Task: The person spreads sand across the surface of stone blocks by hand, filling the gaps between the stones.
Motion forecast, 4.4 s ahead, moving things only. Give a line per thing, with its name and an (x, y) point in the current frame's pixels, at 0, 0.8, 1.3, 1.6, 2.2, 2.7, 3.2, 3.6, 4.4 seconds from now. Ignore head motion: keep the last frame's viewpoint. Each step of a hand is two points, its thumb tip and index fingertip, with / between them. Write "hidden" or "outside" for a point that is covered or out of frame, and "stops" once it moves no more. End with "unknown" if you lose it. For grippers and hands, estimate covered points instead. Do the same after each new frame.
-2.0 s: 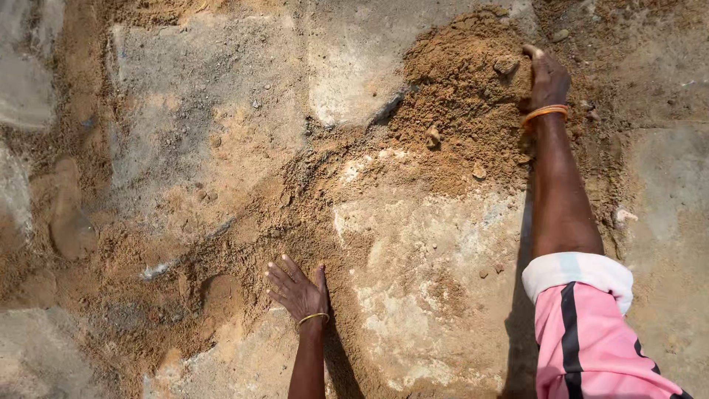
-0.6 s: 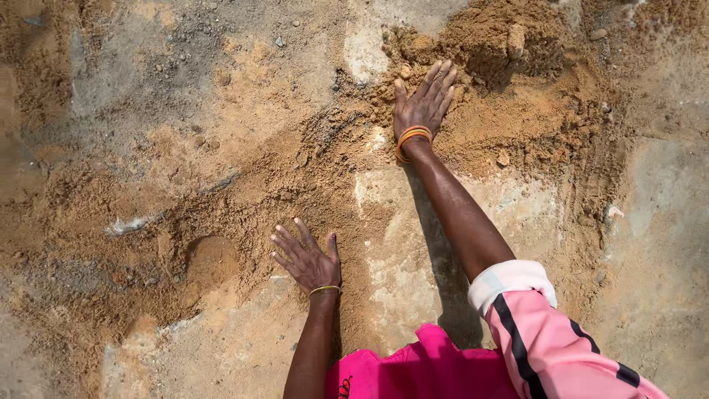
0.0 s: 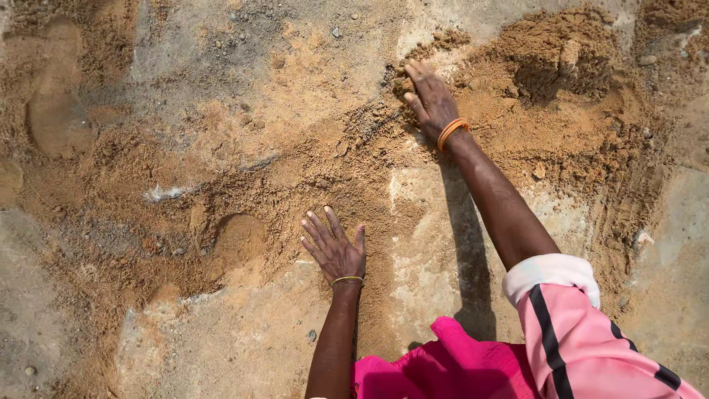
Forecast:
pile of brown sand: (537, 94) (534, 102) (538, 109) (510, 102) (444, 111) (435, 116) (427, 136) (481, 137) (481, 137)
left hand: (360, 225)/(325, 208) (359, 223)/(323, 205) (357, 224)/(320, 207) (356, 226)/(320, 208) (362, 230)/(314, 213) (327, 266)/(280, 252) (284, 279)/(252, 277) (283, 279)/(252, 277) (269, 284)/(237, 282)
right hand: (405, 97)/(410, 66) (576, 159)/(617, 180) (535, 124)/(571, 123) (433, 129)/(467, 109) (353, 129)/(356, 91) (319, 243)/(316, 203) (326, 270)/(326, 231) (418, 225)/(452, 199) (529, 269)/(561, 252)

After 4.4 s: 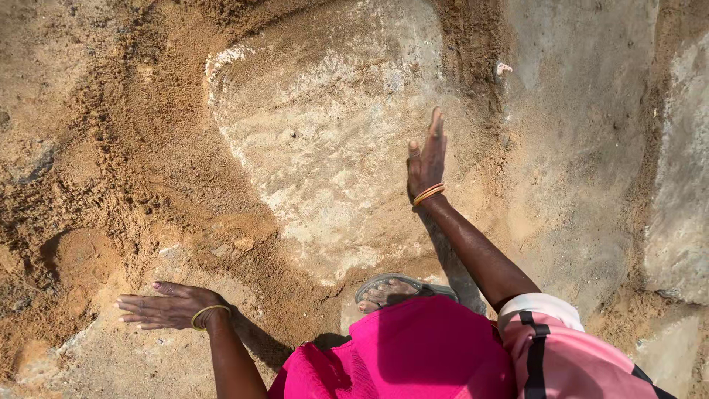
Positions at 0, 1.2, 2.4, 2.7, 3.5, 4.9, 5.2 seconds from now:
pile of brown sand: (222, 22) (222, 22) (222, 22) (222, 22) outside outside outside
left hand: (155, 282)/(123, 297) (154, 279)/(122, 296) (177, 255)/(145, 270) (164, 261)/(131, 277) (182, 269)/(141, 292) outside outside
right hand: (399, 146)/(426, 114) (451, 123)/(487, 110) (143, 208)/(124, 159) (208, 134)/(185, 79) outside outside outside

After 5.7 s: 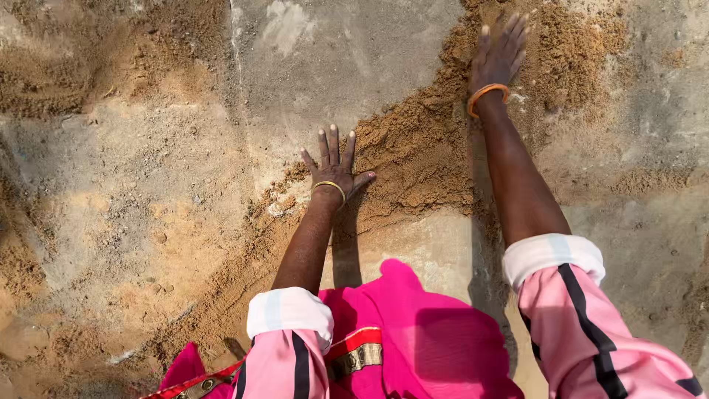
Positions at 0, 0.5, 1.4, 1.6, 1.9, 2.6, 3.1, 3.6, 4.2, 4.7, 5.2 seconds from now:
pile of brown sand: (465, 105) (457, 125) (485, 109) (497, 109) (510, 103) (508, 104) (521, 87) (504, 70) (524, 43) (518, 74) (520, 66)
left hand: (376, 176)/(351, 133) (348, 156)/(339, 113) (331, 150)/(295, 119) (411, 138)/(382, 104) (499, 166)/(479, 125) (325, 200)/(305, 181) (371, 113)/(343, 91) (375, 99)/(348, 76) (376, 94)/(351, 69) (373, 95)/(348, 70) (378, 91)/(350, 68)
right hand: (480, 37)/(512, 20) (461, 177)/(463, 145) (523, 171)/(548, 145) (539, 187)/(566, 170) (544, 188)/(572, 167) (481, 158)/(497, 132) (456, 151)/(516, 138) outside (388, 39)/outside outside outside

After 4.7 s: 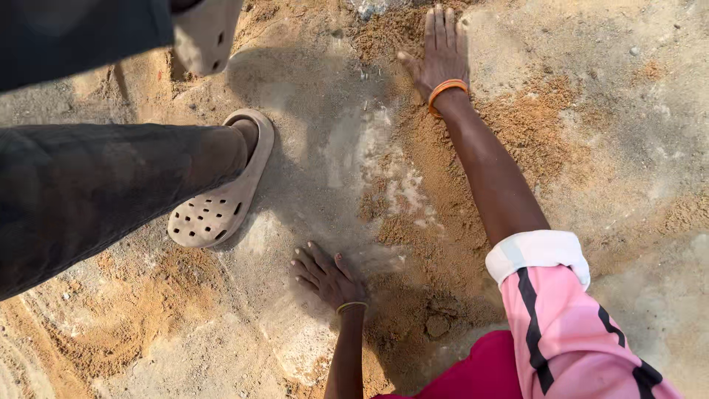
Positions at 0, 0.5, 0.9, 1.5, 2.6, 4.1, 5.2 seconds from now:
pile of brown sand: (465, 166) (463, 158) (471, 181) (457, 234) (453, 246) (479, 264) (488, 249)
left hand: (336, 252)/(307, 241) (338, 249)/(307, 239) (339, 249)/(310, 239) (337, 251)/(306, 240) (349, 301)/(314, 283) (328, 360)/(298, 367) (490, 293)/(465, 259)
right hand: (399, 49)/(432, 6) (369, 51)/(398, 11) (412, 104)/(436, 67) (467, 239)/(449, 197) (401, 243)/(369, 208) (393, 351)/(380, 311) (493, 288)/(512, 257)

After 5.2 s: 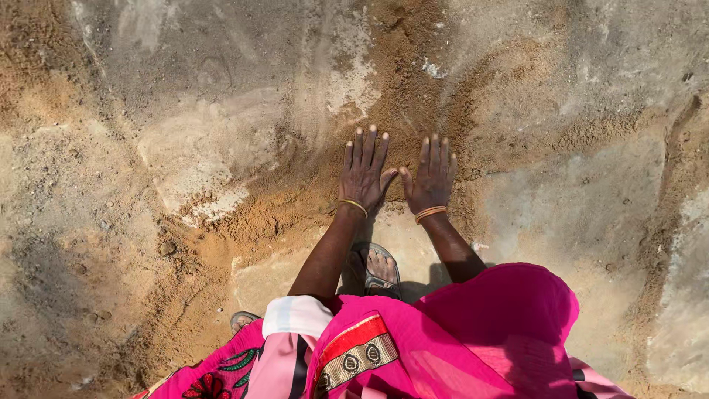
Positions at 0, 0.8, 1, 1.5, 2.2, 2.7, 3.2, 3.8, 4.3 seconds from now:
pile of brown sand: (410, 122) (399, 113) (401, 116) (395, 130) (400, 95) (394, 112) (390, 122) (386, 136) (388, 136)
left hand: (399, 166)/(385, 127) (316, 179)/(291, 153) (262, 188)/(231, 171) (259, 184)/(220, 172) (277, 177)/(235, 164) (172, 226)/(132, 244) (183, 233)/(152, 257) (193, 200)/(177, 201) (248, 194)/(205, 182)
right hand: (402, 164)/(428, 135) (466, 108)/(511, 98) (397, 116)/(425, 80) (359, 67)/(388, 21) (358, 78)/(391, 31) (354, 80)/(388, 35) (350, 80)/(385, 33) (341, 131)/(340, 79) (292, 217)/(284, 178)

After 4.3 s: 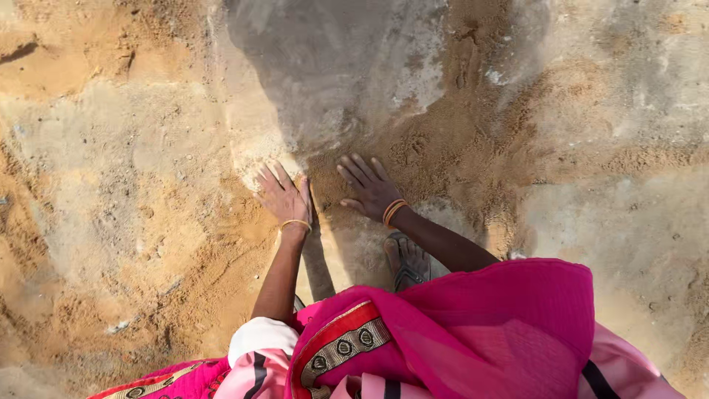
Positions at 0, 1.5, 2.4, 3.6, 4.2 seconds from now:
pile of brown sand: (443, 144) (446, 142) (447, 119) (422, 135) (422, 135)
left hand: (308, 175)/(275, 157) (301, 179)/(271, 161) (372, 170)/(344, 145) (378, 208)/(368, 178) outside
right hand: (344, 202)/(344, 165) (479, 103)/(513, 81) (415, 144)/(441, 109) (394, 215)/(406, 181) (340, 339)/(363, 310)

